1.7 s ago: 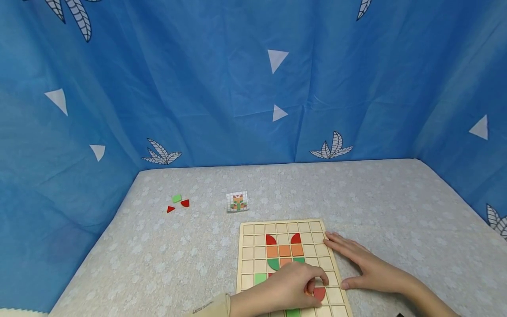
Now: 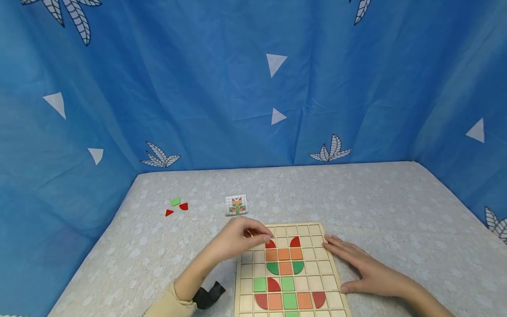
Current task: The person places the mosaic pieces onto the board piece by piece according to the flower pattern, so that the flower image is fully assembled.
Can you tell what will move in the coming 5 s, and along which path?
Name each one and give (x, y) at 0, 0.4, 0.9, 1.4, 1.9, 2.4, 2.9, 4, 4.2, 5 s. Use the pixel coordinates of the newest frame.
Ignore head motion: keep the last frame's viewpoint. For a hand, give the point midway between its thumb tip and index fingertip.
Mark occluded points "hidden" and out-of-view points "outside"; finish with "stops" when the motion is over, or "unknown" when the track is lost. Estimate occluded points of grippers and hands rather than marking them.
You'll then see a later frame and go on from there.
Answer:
red quarter-circle mosaic piece: (184, 206) (184, 207) (184, 207) (184, 206) (191, 203) (191, 203) (193, 204) (247, 216) (269, 232) (297, 271)
left hand: (269, 240) (197, 198) (178, 204) (180, 210) (185, 206) (186, 206) (187, 206) (247, 217) (267, 231) (297, 270)

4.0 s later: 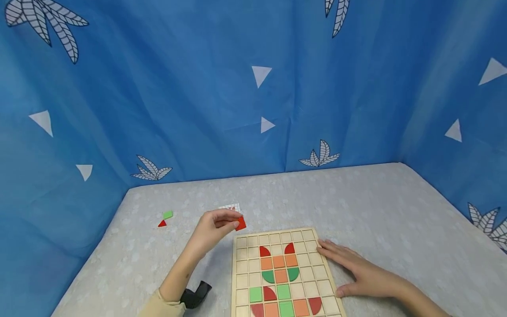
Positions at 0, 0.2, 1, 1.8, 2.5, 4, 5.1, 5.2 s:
red quarter-circle mosaic piece: (240, 224) (262, 239) (292, 276) (297, 287) stops
left hand: (240, 225) (260, 237) (291, 276) (299, 285) (300, 287) (220, 218) (164, 214) (164, 214)

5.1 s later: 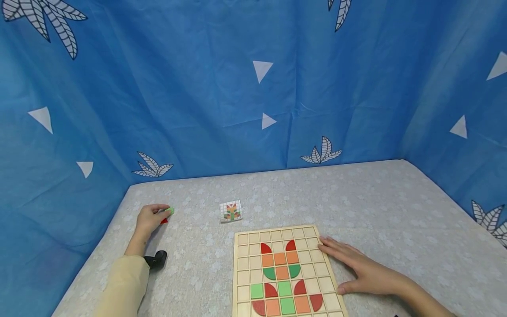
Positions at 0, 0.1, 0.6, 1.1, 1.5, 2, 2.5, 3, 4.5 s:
light green square mosaic piece: (170, 210) (170, 210) (168, 210) (168, 210) (171, 210) (190, 200) (234, 211) (272, 238) (309, 279)
left hand: (166, 211) (166, 212) (165, 212) (165, 211) (166, 207) (187, 198) (231, 210) (271, 238) (309, 279)

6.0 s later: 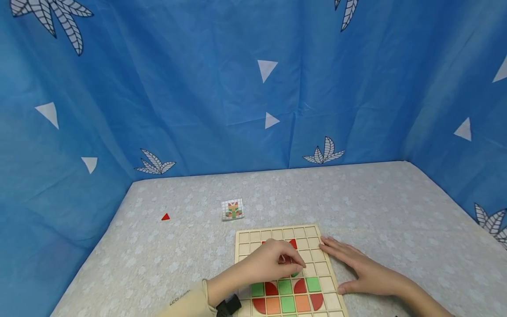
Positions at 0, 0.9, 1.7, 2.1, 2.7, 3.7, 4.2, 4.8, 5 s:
small red triangle mosaic piece: (166, 217) hidden (164, 215) (165, 214) (165, 214) (245, 217) (273, 240) (275, 247) (279, 247)
left hand: (303, 271) (176, 205) (161, 219) (162, 218) (164, 217) (243, 219) (271, 241) (274, 247) (275, 247)

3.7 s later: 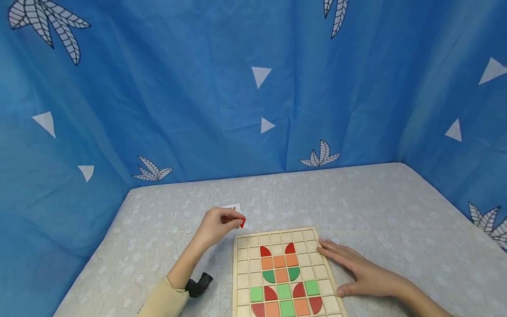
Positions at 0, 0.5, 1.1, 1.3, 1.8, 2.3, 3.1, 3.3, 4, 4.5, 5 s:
small red triangle mosaic piece: (242, 221) (271, 244) (273, 251) (277, 250) stops
left hand: (241, 223) (269, 244) (273, 250) (273, 251) (273, 250) (273, 252) (273, 249) (272, 248) (272, 243) (243, 232) (205, 232)

